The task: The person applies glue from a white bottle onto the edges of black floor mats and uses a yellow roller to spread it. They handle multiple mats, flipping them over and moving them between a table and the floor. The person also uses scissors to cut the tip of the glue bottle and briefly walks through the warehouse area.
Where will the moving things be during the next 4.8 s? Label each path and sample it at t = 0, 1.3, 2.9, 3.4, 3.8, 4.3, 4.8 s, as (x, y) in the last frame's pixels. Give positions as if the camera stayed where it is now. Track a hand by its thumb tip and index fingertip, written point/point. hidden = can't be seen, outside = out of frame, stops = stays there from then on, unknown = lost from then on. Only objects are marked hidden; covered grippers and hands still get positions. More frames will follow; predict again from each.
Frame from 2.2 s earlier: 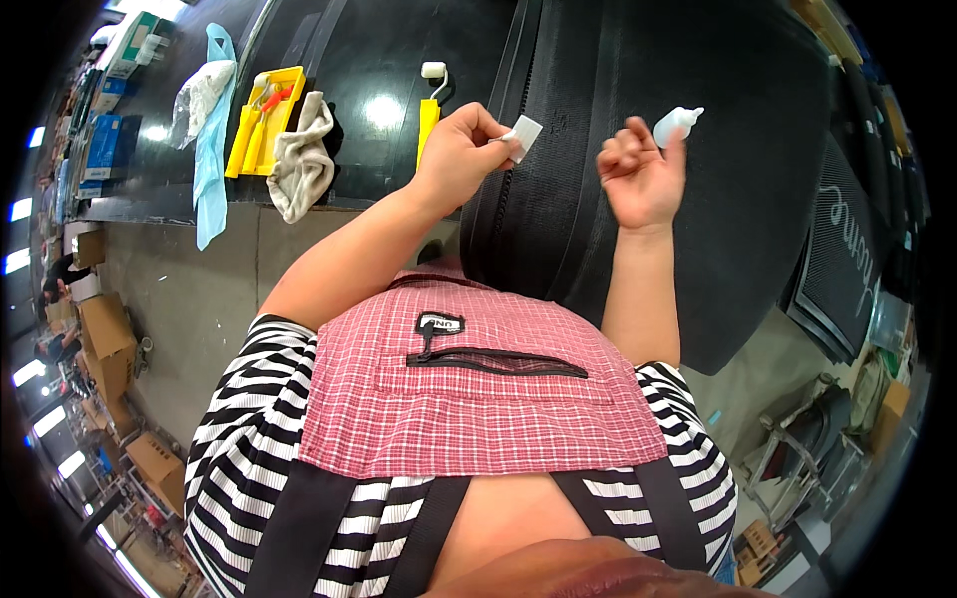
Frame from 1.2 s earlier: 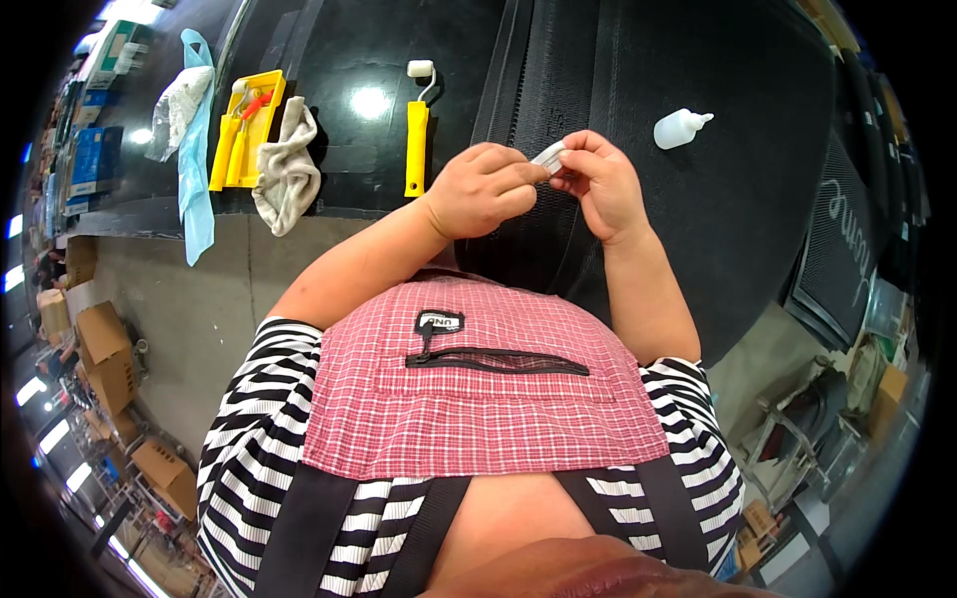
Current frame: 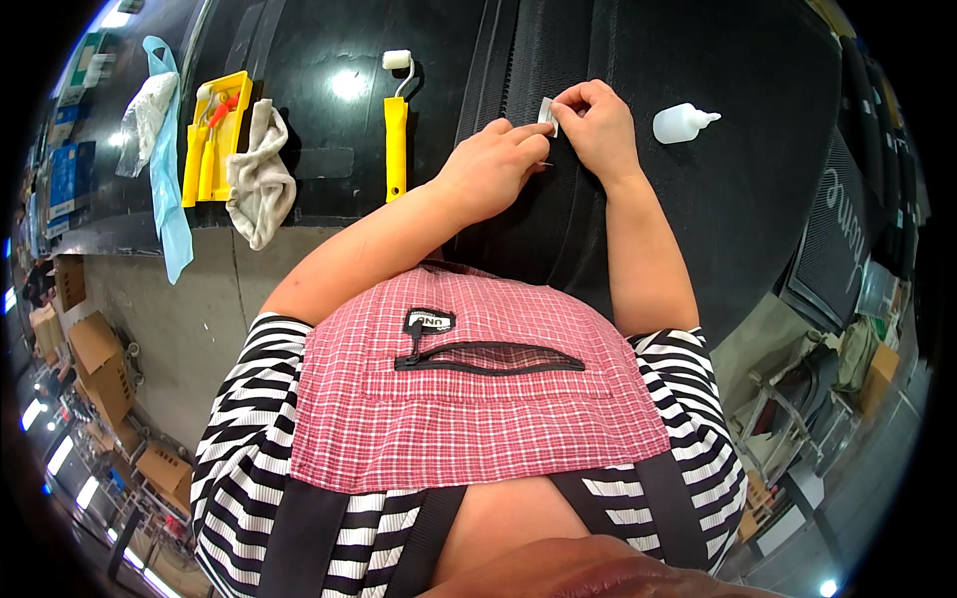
yellow-handled roller: (396, 129) (415, 128) (566, 167) (557, 153) (546, 178) (543, 206) (546, 181)
small white label: (544, 164) (390, 131) (496, 229) stops
left hand: (536, 168)/(534, 159) (403, 138)/(401, 142) (494, 230)/(491, 226) stops
right hand: (558, 105)/(563, 104) (421, 177)/(451, 111) (570, 214)/(593, 161) (562, 198)/(578, 147) (552, 222)/(569, 170) (547, 252)/(562, 199) (556, 225)/(568, 173)

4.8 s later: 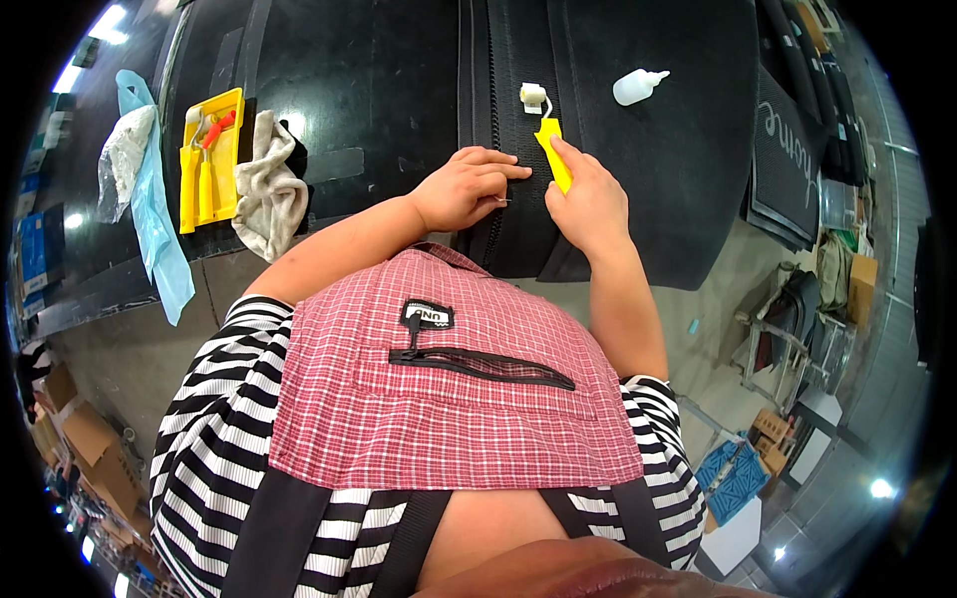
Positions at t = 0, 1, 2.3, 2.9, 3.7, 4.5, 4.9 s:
white glue bottle: (637, 87) (637, 87) (637, 87) (610, 71) (642, 83) (630, 84) (628, 84)
yellow-handled roller: (550, 142) (549, 135) (533, 88) stops
small white label: (505, 200) (502, 201) (535, 117) (531, 159) (455, 146) stops
left hand: (500, 202)/(496, 198) (499, 202)/(496, 198) (530, 122)/(524, 114) (525, 146)/(530, 147) (449, 140)/(447, 138) stops
right hand: (557, 185)/(558, 140) (551, 176)/(557, 133) (575, 123)/(576, 115) (598, 84)/(618, 72) (633, 82)/(641, 80) (611, 75)/(605, 79) (611, 75)/(605, 78)

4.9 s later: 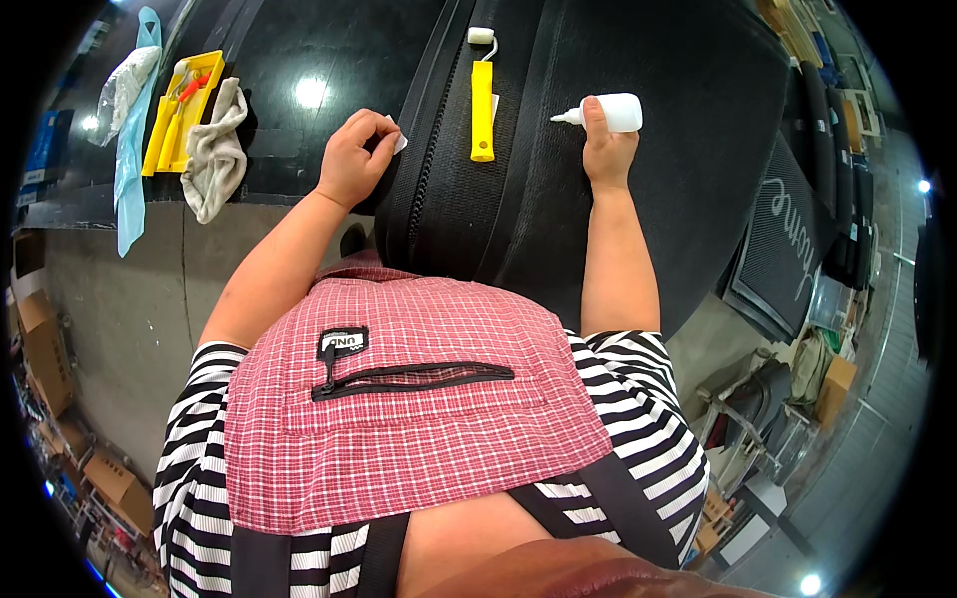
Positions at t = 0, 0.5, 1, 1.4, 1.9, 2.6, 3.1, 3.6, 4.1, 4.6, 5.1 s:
white glue bottle: (606, 114) (604, 118) (601, 133) (619, 122) (616, 122) (614, 135) (606, 134) (612, 137) (617, 121) (610, 113) (618, 119)
right hand: (590, 100)/(586, 105) (587, 107)/(584, 110) (583, 120)/(581, 125) (603, 107)/(597, 112) (601, 108)/(595, 111) (596, 123)/(592, 126) (583, 121)/(583, 127) (594, 124)/(591, 129) (597, 106)/(596, 110) (592, 99)/(590, 106) (599, 105)/(596, 108)

